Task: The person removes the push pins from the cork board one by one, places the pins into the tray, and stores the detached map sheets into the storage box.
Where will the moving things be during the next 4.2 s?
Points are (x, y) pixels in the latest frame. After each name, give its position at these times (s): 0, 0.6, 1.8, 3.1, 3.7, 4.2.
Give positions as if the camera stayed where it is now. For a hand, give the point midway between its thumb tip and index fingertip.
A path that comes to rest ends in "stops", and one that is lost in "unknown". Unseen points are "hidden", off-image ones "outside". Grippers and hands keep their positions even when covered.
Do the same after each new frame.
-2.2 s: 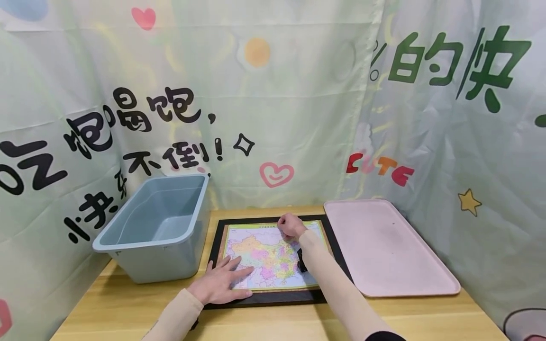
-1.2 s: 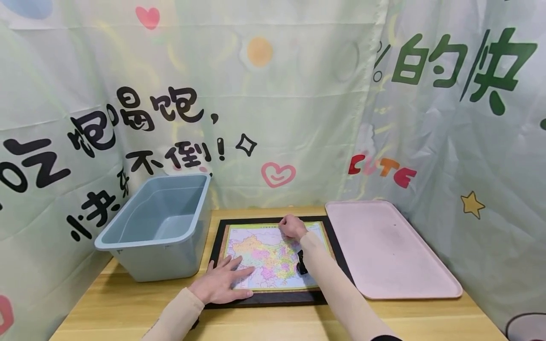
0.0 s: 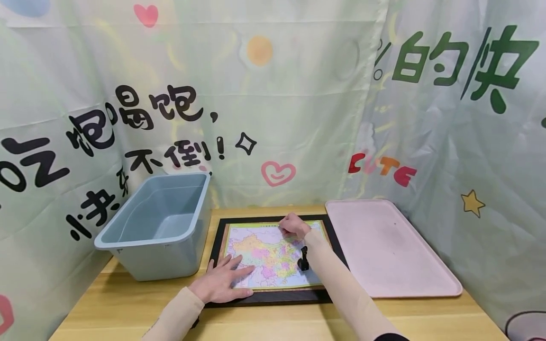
small push pin: (280, 226) (280, 229) (301, 229) (347, 232) stops
right hand: (285, 228) (284, 227) (305, 225) (351, 235) (352, 235) (348, 234)

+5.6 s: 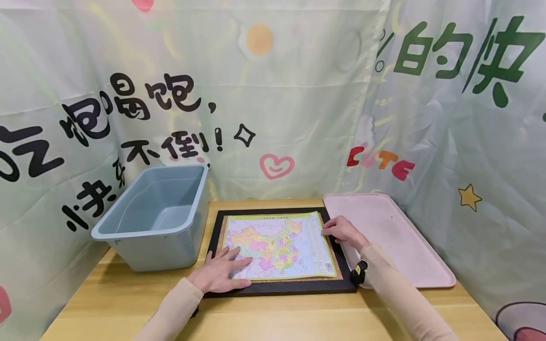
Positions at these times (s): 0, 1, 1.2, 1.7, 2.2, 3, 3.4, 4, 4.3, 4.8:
colorful map sheet with green border: (276, 245) (276, 245) (275, 244) (276, 236) (276, 224) (275, 203) (271, 196) (265, 184) (263, 180) (252, 179)
right hand: (327, 233) (324, 232) (323, 233) (325, 229) (324, 222) (325, 205) (323, 198) (318, 188) (317, 184) (304, 180)

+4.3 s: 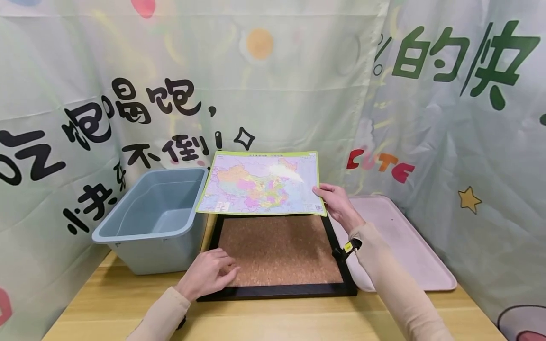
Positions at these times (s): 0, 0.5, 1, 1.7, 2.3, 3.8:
colorful map sheet with green border: (263, 183) (252, 182) (238, 186) (222, 186) (209, 188) (178, 217)
left hand: (241, 272) (239, 283) (248, 281) stops
right hand: (316, 187) (303, 182) (289, 179) (270, 169) (255, 167) (249, 179)

